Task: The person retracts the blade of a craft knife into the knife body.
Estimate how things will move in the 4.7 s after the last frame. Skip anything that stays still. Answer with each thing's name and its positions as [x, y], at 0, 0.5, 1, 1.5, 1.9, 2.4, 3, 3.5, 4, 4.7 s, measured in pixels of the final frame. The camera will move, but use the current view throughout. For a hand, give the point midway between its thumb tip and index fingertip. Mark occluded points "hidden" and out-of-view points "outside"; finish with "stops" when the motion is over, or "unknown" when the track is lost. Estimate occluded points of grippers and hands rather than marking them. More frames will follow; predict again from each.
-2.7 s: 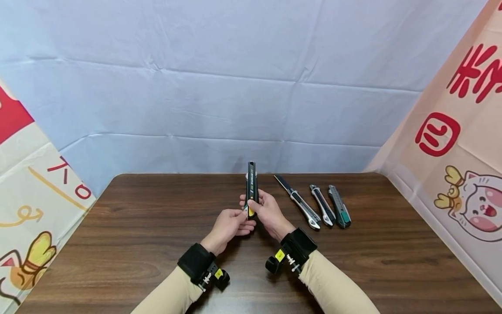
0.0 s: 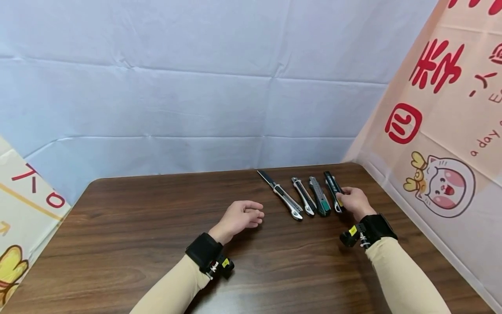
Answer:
large silver craft knife: [287, 200] [287, 200] [287, 200] [287, 200] [282, 199] [280, 197] [274, 197] [251, 197] [241, 200] [237, 201]
left hand: [266, 210] [264, 210] [259, 208] [252, 208] [250, 209] [249, 210] [251, 211] [257, 215] [257, 219] [248, 215]
right hand: [345, 191] [347, 194] [347, 188] [298, 181] [285, 188] [284, 195] [277, 194] [258, 189] [249, 188] [246, 182]

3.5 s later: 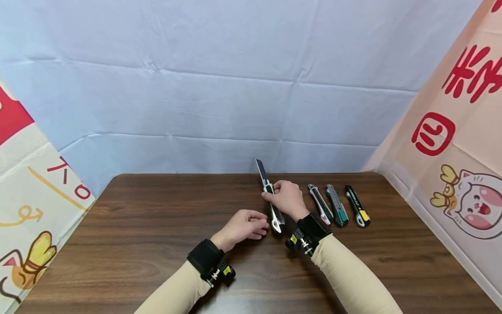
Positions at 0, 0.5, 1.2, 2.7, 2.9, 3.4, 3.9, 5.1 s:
large silver craft knife: [272, 204] [263, 204] [259, 205] stops
left hand: [272, 219] [272, 224] [263, 219] [263, 214] stops
right hand: [274, 193] [265, 192] [261, 185] stops

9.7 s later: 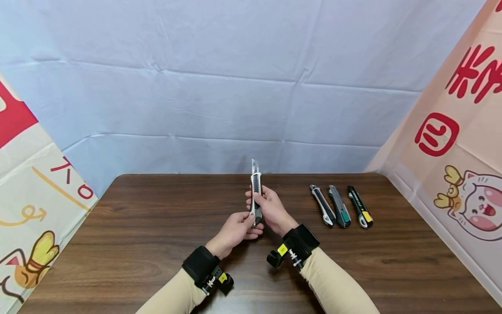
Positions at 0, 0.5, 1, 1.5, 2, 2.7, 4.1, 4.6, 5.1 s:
right hand: [258, 189] [257, 190] [258, 191] [258, 192] [257, 189] [256, 192] [255, 195] [256, 194] [267, 196]

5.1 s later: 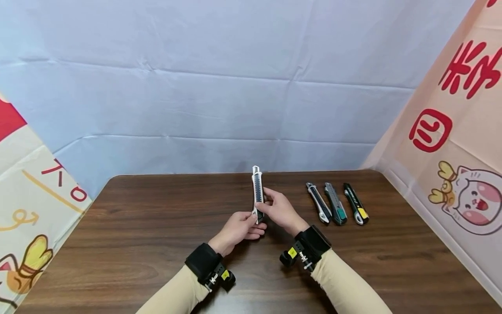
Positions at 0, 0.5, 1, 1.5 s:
large silver craft knife: [258, 195] [273, 195] [284, 197] [294, 203]
left hand: [265, 217] [279, 217] [289, 218] [286, 216]
right hand: [263, 195] [278, 196] [290, 197] [301, 203]

